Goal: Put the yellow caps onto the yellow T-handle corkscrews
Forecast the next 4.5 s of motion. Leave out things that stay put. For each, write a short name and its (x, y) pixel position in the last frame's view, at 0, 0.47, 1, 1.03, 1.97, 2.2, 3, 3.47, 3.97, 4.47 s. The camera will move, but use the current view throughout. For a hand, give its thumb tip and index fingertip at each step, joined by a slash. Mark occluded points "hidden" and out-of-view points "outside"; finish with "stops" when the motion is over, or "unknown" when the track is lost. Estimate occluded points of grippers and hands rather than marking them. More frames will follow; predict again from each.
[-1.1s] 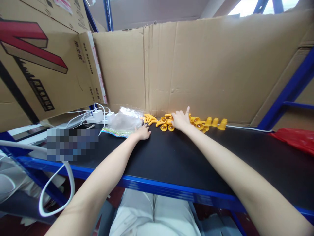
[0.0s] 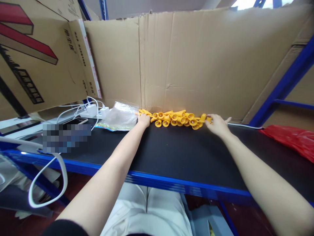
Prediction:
yellow T-handle corkscrew: (144, 113) (147, 114) (142, 113) (141, 112) (155, 131) (155, 128) (153, 131) stops
yellow plastic cap: (216, 120) (216, 120) (216, 120) (216, 120) (216, 120) (216, 120) (218, 118) (218, 120) (226, 106) (182, 107)
left hand: (148, 121)/(149, 118) (148, 113)/(148, 113) (142, 99)/(143, 103) (142, 98)/(142, 102) (160, 131)/(158, 132) (161, 127)/(158, 130) (158, 124)/(155, 129) (158, 126)/(155, 130) (152, 135)/(147, 133) (149, 133)/(149, 132)
right hand: (206, 120)/(205, 117) (206, 121)/(204, 117) (206, 120)/(204, 117) (206, 120)/(204, 117) (212, 126)/(215, 121) (211, 126)/(215, 120) (209, 122)/(213, 117) (209, 123)/(211, 123) (219, 107)/(218, 106) (182, 114)/(182, 104)

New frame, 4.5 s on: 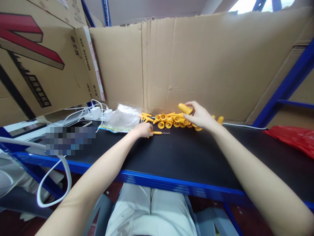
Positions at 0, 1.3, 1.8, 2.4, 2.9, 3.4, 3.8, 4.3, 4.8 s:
yellow T-handle corkscrew: (155, 133) (159, 125) stops
yellow plastic cap: (185, 109) (176, 125) (174, 124) stops
left hand: (152, 134)/(152, 133) (158, 128)/(160, 125) (160, 127)/(160, 125) (160, 126)/(162, 123) (159, 127)/(159, 124) (159, 126)/(160, 123) (158, 126)/(160, 123) (158, 125)/(159, 122) (162, 125)/(158, 122)
right hand: (185, 115)/(184, 106) (175, 128)/(171, 124) (177, 126)/(171, 121) (174, 128)/(170, 123) (175, 127)/(170, 119) (178, 119)/(176, 121) (178, 120)/(178, 125) (179, 124)/(175, 123) (179, 119)/(174, 123)

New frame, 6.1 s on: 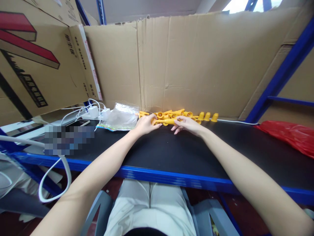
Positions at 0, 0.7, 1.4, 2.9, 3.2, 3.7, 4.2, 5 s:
yellow T-handle corkscrew: (159, 121) (164, 113) (188, 109) (190, 112) stops
yellow plastic cap: (170, 121) (179, 113) (197, 112) (197, 120) stops
yellow T-handle corkscrew: hidden hidden (144, 115) (144, 115) (144, 115) (144, 116) (149, 126) (152, 125)
left hand: (161, 125)/(157, 119) (163, 124)/(158, 109) (158, 125)/(158, 115) (142, 125)/(143, 121) (145, 125)/(145, 123) (142, 118)/(145, 117) (153, 121)/(149, 124) (155, 127)/(151, 129)
right hand: (173, 121)/(173, 122) (183, 109)/(182, 113) (193, 114)/(197, 110) (215, 117)/(213, 115) (217, 124)/(215, 122) (215, 124)/(213, 122) (215, 124)/(212, 123) (210, 123)/(211, 120)

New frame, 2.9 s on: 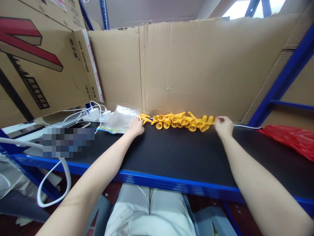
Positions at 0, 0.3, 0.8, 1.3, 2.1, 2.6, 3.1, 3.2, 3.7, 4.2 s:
yellow T-handle corkscrew: (145, 118) (145, 118) (145, 118) (149, 129) (153, 128) (154, 126) (153, 122) (153, 122) (155, 124) (154, 125)
yellow plastic cap: (216, 121) (216, 121) (216, 121) (216, 121) (217, 120) (224, 118) (202, 85) (187, 87) (176, 117) (176, 125)
left hand: (143, 128)/(144, 124) (145, 128)/(145, 125) (143, 121)/(145, 120) (154, 123)/(149, 127) (156, 130)/(152, 132) (156, 131)/(152, 132) (155, 124)/(153, 124) (154, 125)/(152, 123) stops
right hand: (217, 120)/(215, 119) (219, 127)/(217, 125) (217, 127)/(215, 125) (217, 128)/(214, 126) (211, 126)/(213, 123) (217, 120)/(218, 119) (197, 91)/(204, 84) (183, 92)/(189, 83) (175, 122)/(175, 117) (179, 127)/(174, 121)

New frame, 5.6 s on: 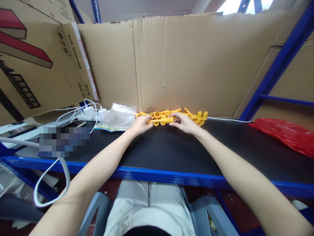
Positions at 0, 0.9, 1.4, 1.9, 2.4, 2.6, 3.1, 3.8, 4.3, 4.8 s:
left hand: (151, 124)/(152, 120) (154, 123)/(154, 119) (153, 123)/(153, 119) (155, 124)/(153, 118) (156, 121)/(153, 119) (156, 121)/(153, 120) (155, 119)/(153, 120) (157, 120)/(154, 119) stops
right hand: (170, 124)/(169, 118) (171, 114)/(171, 122) (170, 119)/(171, 119) (170, 118)/(169, 115) (171, 121)/(168, 115) (170, 121)/(168, 115) (171, 120)/(170, 121) (172, 113)/(173, 125) stops

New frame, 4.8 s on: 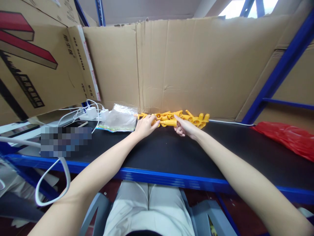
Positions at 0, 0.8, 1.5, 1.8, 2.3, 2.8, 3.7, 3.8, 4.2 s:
yellow T-handle corkscrew: (160, 122) (191, 101) hidden hidden hidden hidden hidden hidden hidden
yellow plastic cap: (171, 123) (200, 109) hidden hidden hidden hidden hidden hidden hidden
yellow T-handle corkscrew: hidden (143, 116) (143, 116) (143, 116) (143, 116) (142, 118) (146, 124) (145, 125) (146, 127)
left hand: (159, 121)/(157, 120) (158, 123)/(157, 119) (158, 128)/(157, 131) (148, 124)/(147, 119) (148, 126)/(145, 125) (142, 125)/(144, 125) (144, 111)/(145, 111) (143, 110)/(145, 111) (149, 117)/(149, 117)
right hand: (175, 114)/(175, 126) (195, 108)/(199, 105) (183, 119)/(190, 105) stops

